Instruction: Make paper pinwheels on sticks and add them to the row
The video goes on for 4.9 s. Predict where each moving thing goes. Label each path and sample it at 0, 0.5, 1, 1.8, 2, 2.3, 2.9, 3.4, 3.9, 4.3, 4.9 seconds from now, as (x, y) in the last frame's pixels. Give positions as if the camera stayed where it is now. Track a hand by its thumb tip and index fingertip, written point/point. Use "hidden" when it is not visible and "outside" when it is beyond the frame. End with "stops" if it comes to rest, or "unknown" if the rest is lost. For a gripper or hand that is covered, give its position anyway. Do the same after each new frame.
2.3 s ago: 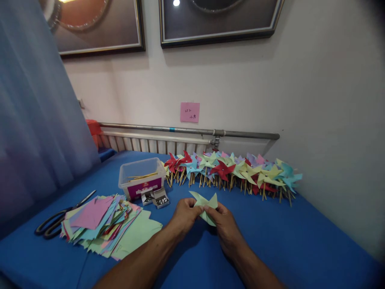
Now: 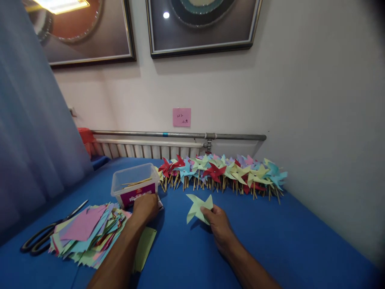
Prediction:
left hand: (156, 203)/(154, 204) (155, 204)/(154, 203) (154, 206)/(154, 208) (157, 210)/(157, 212) (156, 207)/(156, 210) (157, 208)/(157, 210) (156, 207)/(157, 209) (154, 207)/(155, 209) (158, 200)/(156, 204) (174, 213)/(175, 217) (177, 226)/(182, 230)

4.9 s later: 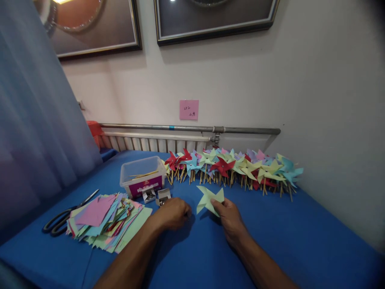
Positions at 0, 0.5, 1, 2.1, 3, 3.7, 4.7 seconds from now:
left hand: (184, 218)/(189, 222) (187, 215)/(189, 219) (188, 218)/(192, 220) (198, 199)/(198, 202) (200, 203)/(202, 205) stops
right hand: (209, 198)/(209, 198) (209, 198)/(208, 198) (209, 197)/(208, 198) (208, 197)/(207, 197) (203, 199)/(201, 199) stops

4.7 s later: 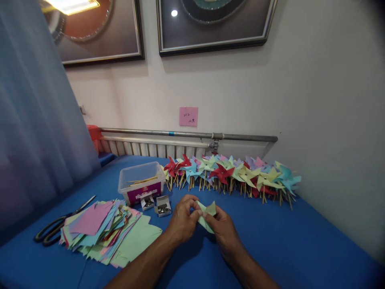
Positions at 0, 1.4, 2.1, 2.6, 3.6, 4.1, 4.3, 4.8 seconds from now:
light green paper pinwheel: (206, 214) (203, 213) (203, 214) (204, 213) (202, 209) (203, 213) (203, 213) (210, 207)
left hand: (198, 211)/(199, 214) (203, 209)/(196, 211) (207, 214)/(201, 211) (206, 212)/(197, 212) (186, 194)/(186, 199) (145, 175)/(143, 176) (147, 184)/(145, 184) (166, 175)/(167, 178)
right hand: (201, 210)/(202, 210) (201, 211)/(201, 205) (201, 211)/(200, 207) (201, 211)/(202, 208) (203, 210)/(204, 206) (203, 212)/(202, 208) (202, 212)/(201, 208) (208, 205)/(208, 203)

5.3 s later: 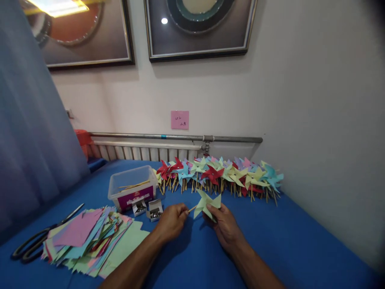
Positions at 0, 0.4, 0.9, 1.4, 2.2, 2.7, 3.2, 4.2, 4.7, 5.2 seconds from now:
light green paper pinwheel: (207, 205) (205, 206) (203, 207) (203, 207) (205, 207) (205, 206) (207, 201) (201, 190) stops
thin wooden stick: (192, 210) (194, 212) (193, 213) (193, 214) (194, 214) (195, 214) (194, 217) (194, 207) (193, 210) (194, 206)
left hand: (187, 212)/(188, 218) (190, 214)/(191, 221) (189, 215)/(190, 222) (189, 215)/(191, 222) (191, 216)/(193, 222) (191, 215)/(194, 221) (189, 222)/(192, 226) (190, 214)/(193, 218) (188, 216)/(192, 219) (193, 214)/(191, 217)
right hand: (206, 203)/(207, 201) (203, 204)/(205, 201) (202, 206)/(204, 203) (203, 205)/(204, 205) (203, 205)/(205, 203) (203, 205)/(206, 204) (208, 200)/(209, 198) (199, 206)/(199, 210) (214, 197)/(215, 203) (201, 204)/(202, 212)

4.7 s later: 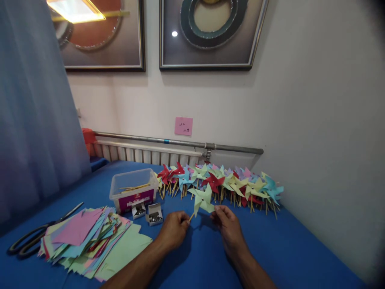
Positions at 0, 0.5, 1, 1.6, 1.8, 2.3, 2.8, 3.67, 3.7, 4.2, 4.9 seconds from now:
light green paper pinwheel: (202, 199) (201, 197) (193, 190) (191, 192) (194, 192) (241, 187) (254, 187) (251, 185) stops
metal thumbtack: (202, 199) (201, 197) (193, 190) (191, 192) (194, 192) hidden hidden hidden hidden hidden hidden
thin wooden stick: (192, 216) (194, 213) (193, 210) (192, 212) (195, 213) (242, 203) (253, 203) stops
left hand: (187, 222)/(190, 225) (192, 220)/(190, 224) (197, 218)/(192, 217) (197, 221)/(193, 222) (197, 222)/(193, 223) (194, 234)/(195, 239) (194, 237)/(197, 242) (194, 238)/(197, 242) (194, 238)/(197, 242) (194, 239)/(198, 243) (195, 244)/(199, 242)
right hand: (214, 204)/(215, 211) (201, 211)/(201, 219) (192, 224)/(192, 230) (194, 225)/(195, 232) (196, 223)/(195, 229) (240, 207)/(238, 211) (255, 208)/(252, 210) (254, 206)/(251, 209) (254, 206)/(251, 209) (257, 203)/(255, 207) (194, 221)/(192, 228)

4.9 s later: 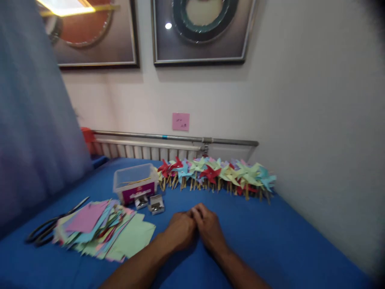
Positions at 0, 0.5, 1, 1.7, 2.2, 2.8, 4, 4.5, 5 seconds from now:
light green slit paper square: (132, 237) (132, 237) (136, 237) (137, 234) (179, 202) (188, 210) (192, 215) stops
left hand: (194, 229)/(198, 228) (140, 263)/(142, 247) (132, 250)/(134, 252) (132, 245)/(134, 249) (172, 192)/(167, 197) (182, 193)/(179, 201) (188, 200)/(183, 205) (189, 206)/(184, 205) (187, 206)/(183, 204)
right hand: (193, 208)/(191, 215) (188, 210)/(190, 219) (185, 211)/(188, 220) (186, 212)/(188, 221) (193, 202)/(183, 204) (193, 201)/(188, 202) (190, 205)/(188, 206) (191, 204)/(188, 206) (188, 207)/(188, 205)

